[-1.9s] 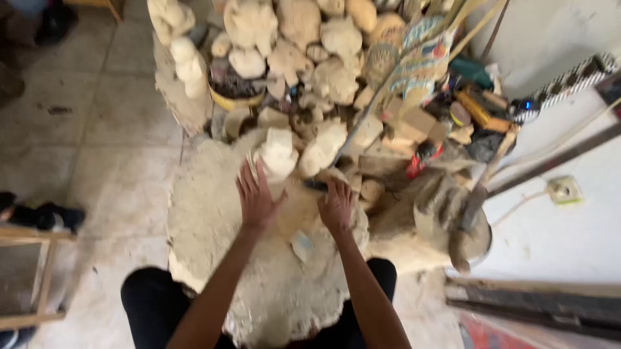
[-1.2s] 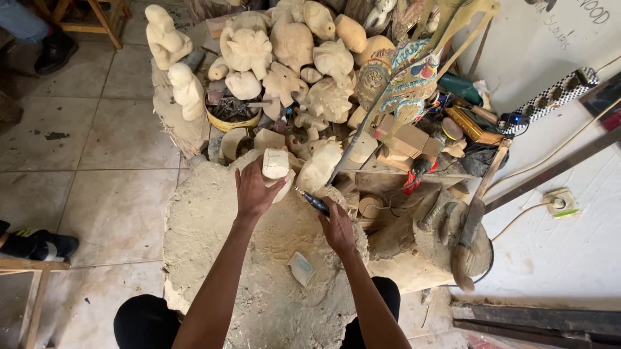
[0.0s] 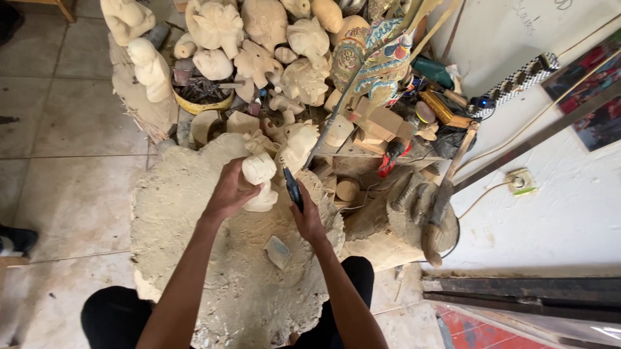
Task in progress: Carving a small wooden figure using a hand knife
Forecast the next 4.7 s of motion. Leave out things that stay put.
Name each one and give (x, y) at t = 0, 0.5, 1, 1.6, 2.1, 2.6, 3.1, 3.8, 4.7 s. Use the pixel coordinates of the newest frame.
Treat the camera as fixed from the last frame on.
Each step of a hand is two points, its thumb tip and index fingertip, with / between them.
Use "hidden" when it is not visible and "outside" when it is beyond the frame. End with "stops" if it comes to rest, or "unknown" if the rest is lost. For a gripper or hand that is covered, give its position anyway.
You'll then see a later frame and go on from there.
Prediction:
dark blue handheld carving tool: (293, 190) (288, 193) (288, 192) (281, 192) (284, 192) (284, 192) (281, 193) (279, 194) (286, 192)
left hand: (260, 192)/(250, 165) (259, 182)/(234, 167) (262, 185)/(241, 154) (263, 183)/(244, 155) stops
right hand: (291, 203)/(297, 180) (289, 206)/(293, 193) (284, 201)/(287, 188) (281, 197)/(279, 182) (283, 198)/(280, 183) (284, 199)/(281, 183) (283, 201)/(279, 184) (281, 203)/(277, 186) (286, 196)/(282, 183)

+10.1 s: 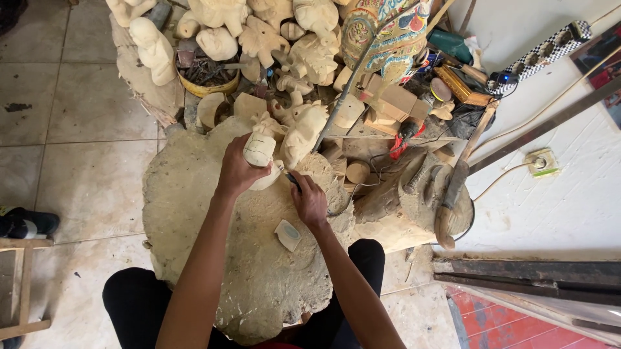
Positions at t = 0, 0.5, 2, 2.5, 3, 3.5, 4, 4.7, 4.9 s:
left hand: (269, 168)/(255, 135) (269, 168)/(255, 137) (270, 167)/(255, 136) (262, 164)/(249, 136) (280, 158)/(254, 130) stops

